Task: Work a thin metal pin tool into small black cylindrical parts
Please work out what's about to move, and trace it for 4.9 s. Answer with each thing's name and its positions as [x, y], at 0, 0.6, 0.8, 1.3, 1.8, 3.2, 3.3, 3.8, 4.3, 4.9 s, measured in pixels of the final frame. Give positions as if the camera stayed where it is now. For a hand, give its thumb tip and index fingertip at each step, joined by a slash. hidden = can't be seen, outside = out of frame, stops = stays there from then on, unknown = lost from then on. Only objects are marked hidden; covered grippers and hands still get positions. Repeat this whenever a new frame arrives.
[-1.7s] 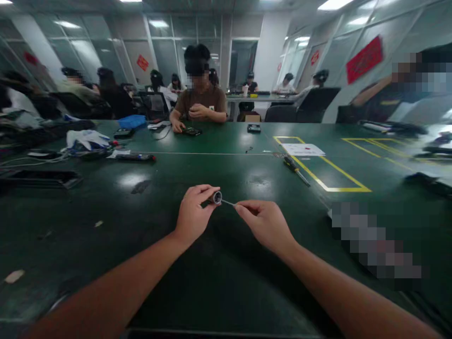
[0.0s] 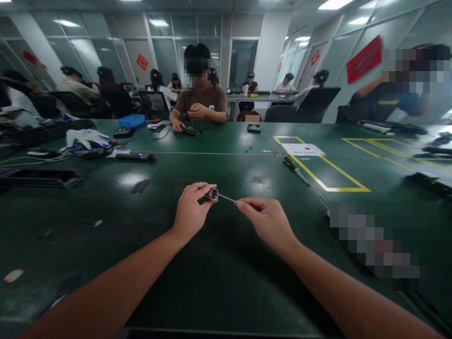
thin metal pin tool with amber handle: [233, 201] [242, 192] [242, 195] [241, 198] [239, 199] [238, 205] [238, 205] [237, 206] [239, 207] [236, 205]
right hand: [238, 202]/[233, 208] [247, 197]/[245, 195] [249, 193]/[242, 191] [243, 196]/[239, 194] [241, 198]/[236, 195] [239, 207]/[234, 203] [239, 206]/[233, 203] [237, 209]/[230, 204] [239, 208]/[231, 205] [239, 213]/[230, 207]

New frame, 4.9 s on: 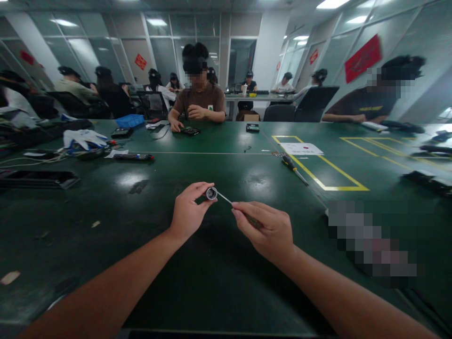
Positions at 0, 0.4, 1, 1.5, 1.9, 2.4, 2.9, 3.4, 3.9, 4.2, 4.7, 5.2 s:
thin metal pin tool with amber handle: [233, 205] [236, 208] [238, 198] [241, 196] [239, 197] [240, 194] [239, 202] [238, 204] [238, 197] [240, 194] stops
right hand: [237, 213]/[228, 207] [236, 209]/[229, 207] [240, 199]/[238, 196] [245, 193]/[242, 193] [241, 197]/[239, 194] [246, 192]/[243, 191] [239, 205]/[235, 199] [237, 208]/[233, 203] [240, 198]/[237, 194] [250, 189]/[244, 191] [245, 194]/[241, 192] [251, 189]/[247, 189]

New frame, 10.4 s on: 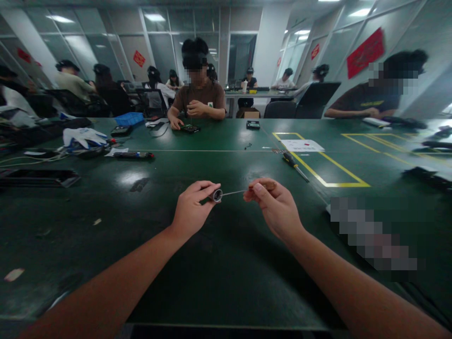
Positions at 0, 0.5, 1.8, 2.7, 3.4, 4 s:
right hand: [255, 185]/[251, 185] [248, 189]/[245, 187] [255, 181]/[251, 186] [252, 182]/[248, 186] [252, 186]/[249, 186] [244, 195]/[242, 196]

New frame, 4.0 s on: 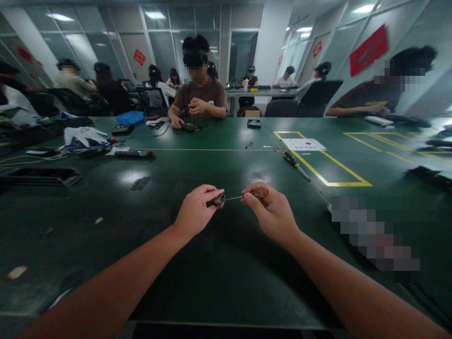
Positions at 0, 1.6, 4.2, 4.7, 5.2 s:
black cylindrical part with silver rim: [219, 200] [220, 202] [134, 187] [227, 204] [225, 196]
thin metal pin tool with amber handle: [244, 196] [251, 184] [248, 186] [258, 193] [249, 192]
left hand: [218, 204]/[225, 191] [223, 201]/[218, 202] [144, 187]/[144, 181] [232, 209]/[237, 194] [229, 202]/[232, 188]
right hand: [245, 194]/[243, 195] [247, 193]/[241, 191] [252, 181]/[246, 181] [267, 179]/[261, 184] [254, 188]/[251, 188]

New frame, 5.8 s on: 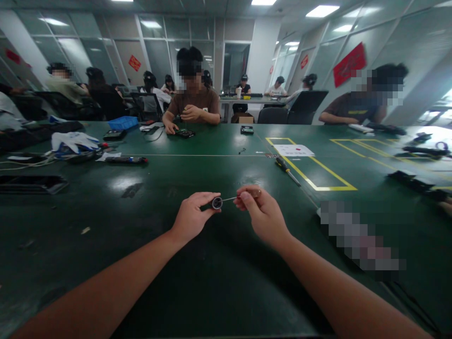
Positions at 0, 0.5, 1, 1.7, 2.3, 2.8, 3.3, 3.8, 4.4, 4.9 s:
thin metal pin tool with amber handle: [239, 197] [240, 195] [237, 199] [237, 198] [240, 195] [234, 208] [237, 194] [238, 196] [239, 195] [237, 198]
right hand: [242, 193]/[237, 193] [246, 190]/[242, 192] [240, 198]/[236, 196] [241, 197]/[237, 196] [245, 191]/[241, 194] [234, 211]/[227, 209] [246, 186]/[240, 190] [245, 192]/[239, 193] [248, 187]/[242, 191] [240, 198]/[236, 197]

